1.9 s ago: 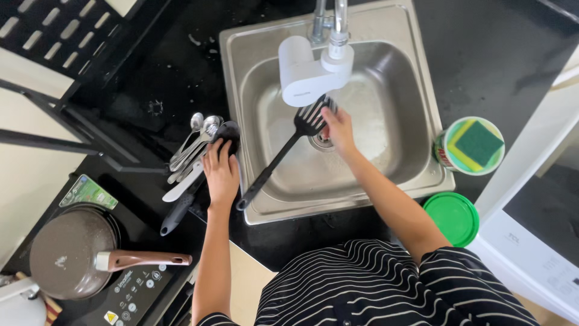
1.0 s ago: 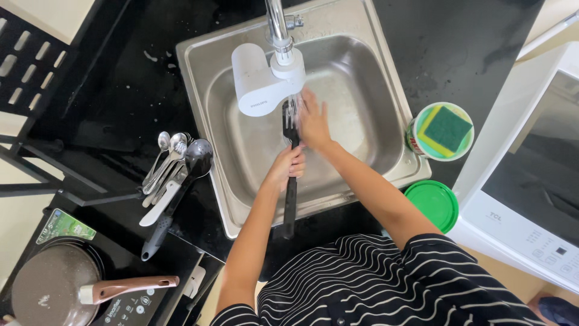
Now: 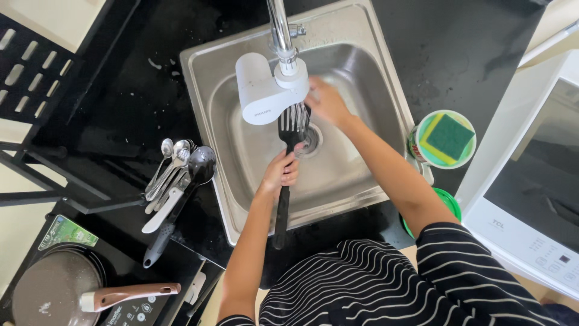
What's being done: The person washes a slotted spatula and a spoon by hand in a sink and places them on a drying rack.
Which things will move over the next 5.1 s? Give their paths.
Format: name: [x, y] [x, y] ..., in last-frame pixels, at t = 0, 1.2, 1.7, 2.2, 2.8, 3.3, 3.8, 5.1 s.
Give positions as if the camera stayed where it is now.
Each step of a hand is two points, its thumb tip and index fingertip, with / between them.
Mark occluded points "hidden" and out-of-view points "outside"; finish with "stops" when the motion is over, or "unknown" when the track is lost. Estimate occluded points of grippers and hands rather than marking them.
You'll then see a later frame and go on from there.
black slotted spatula: [288, 168] [292, 168] [291, 167] [292, 167] [293, 169] [292, 169] [292, 151] [296, 140]
left hand: [298, 154]/[303, 152] [300, 160]/[310, 153] [299, 159]/[309, 152] [300, 159]/[309, 151] [300, 162]/[309, 153] [301, 161]/[310, 156] [296, 130]/[302, 139] [301, 109]/[291, 98]
right hand: [289, 95]/[292, 76] [293, 18]/[289, 24] [298, 26]/[288, 26] [303, 32]/[288, 25] [299, 24]/[290, 25] [296, 20]/[290, 24] [298, 91]/[298, 88] [285, 146]/[308, 125]

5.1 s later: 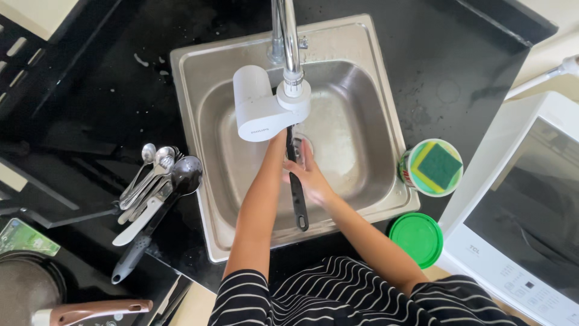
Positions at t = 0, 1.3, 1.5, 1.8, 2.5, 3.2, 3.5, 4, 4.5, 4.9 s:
black slotted spatula: [291, 154] [275, 128] [282, 129] [278, 129] [291, 143] [326, 164] [315, 167] [311, 171] stops
left hand: [298, 122]/[288, 109] [290, 120]/[298, 114] [265, 116]/[278, 114] [249, 109]/[251, 89] [274, 122]/[282, 119] [283, 118]/[266, 128] [293, 121]/[291, 129] [278, 114]/[256, 114] [303, 129]/[287, 135] [311, 128]/[303, 136]
right hand: [282, 163]/[305, 140] [285, 134]/[287, 131] [285, 134]/[292, 130] [272, 131]/[285, 134] [334, 157]/[332, 161] [392, 203]/[381, 199] [350, 216]/[350, 196] [326, 206]/[319, 188] [323, 205]/[315, 189] [321, 201]/[315, 183]

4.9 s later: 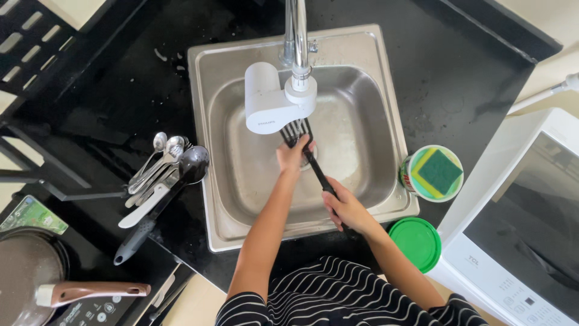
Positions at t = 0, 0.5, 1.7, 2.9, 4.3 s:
black slotted spatula: [317, 169] [317, 170] [290, 139] [315, 165] [291, 138]
left hand: [319, 128]/[310, 136] [314, 134]/[309, 139] [293, 130]/[303, 131] [301, 124]/[291, 129] [293, 159]/[304, 167]
right hand: [325, 199]/[319, 182] [326, 200]/[319, 183] [296, 165]/[292, 168] [330, 197]/[322, 196] [280, 110]/[278, 118]

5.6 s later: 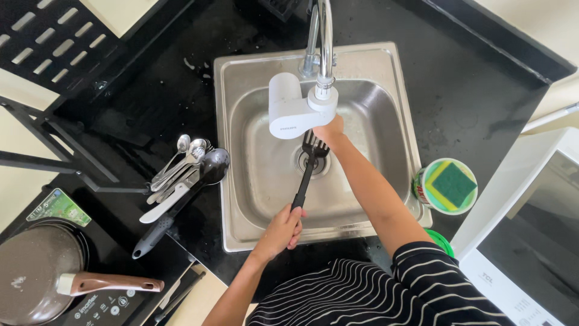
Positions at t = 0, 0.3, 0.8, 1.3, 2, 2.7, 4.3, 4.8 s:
black slotted spatula: [307, 176] [302, 177] [321, 156] [327, 161] [340, 160] [347, 166] hidden hidden
left hand: [299, 213]/[306, 220] [291, 214]/[299, 221] [326, 178]/[327, 192] [325, 116]/[299, 128] [316, 119]/[324, 120] [304, 120]/[297, 122] [274, 148]/[284, 141] [269, 148]/[283, 142]
right hand: [288, 113]/[290, 111] [280, 143]/[289, 116] [319, 131]/[309, 131] [325, 164]/[320, 140] [345, 183]/[344, 160] [373, 198]/[370, 183] unknown

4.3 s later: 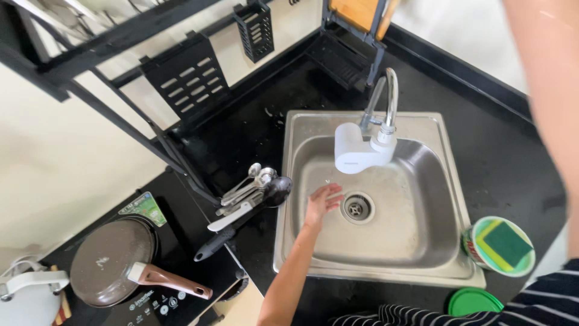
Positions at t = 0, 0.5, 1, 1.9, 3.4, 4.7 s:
black serving spoon: [244, 217] [244, 217] [244, 217] [244, 217] [293, 212] [357, 223]
left hand: [330, 189]/[339, 185] [331, 185]/[342, 182] outside outside [305, 214]/[297, 206] [371, 204]/[370, 214]

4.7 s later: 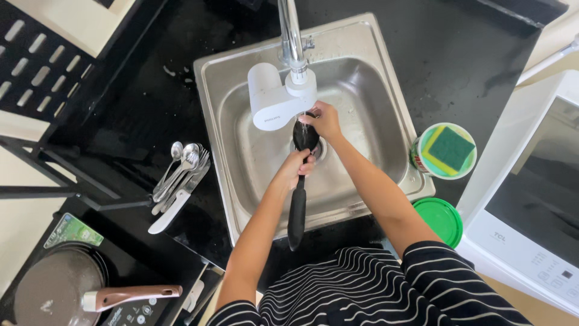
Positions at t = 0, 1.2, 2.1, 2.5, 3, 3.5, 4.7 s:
black serving spoon: [302, 174] [313, 118] [332, 100] [329, 96] [312, 113] [314, 146] [322, 160]
left hand: [315, 146]/[315, 158] [322, 133]/[324, 134] [318, 118]/[312, 138] [320, 131]/[326, 136] [308, 137]/[313, 152] [308, 120]/[299, 126] [319, 108]/[311, 101]
right hand: [286, 117]/[299, 112] [312, 72]/[314, 76] [357, 59]/[366, 53] [350, 46]/[352, 44] [297, 110]/[300, 109] [303, 135]/[303, 150] [305, 147]/[307, 157]

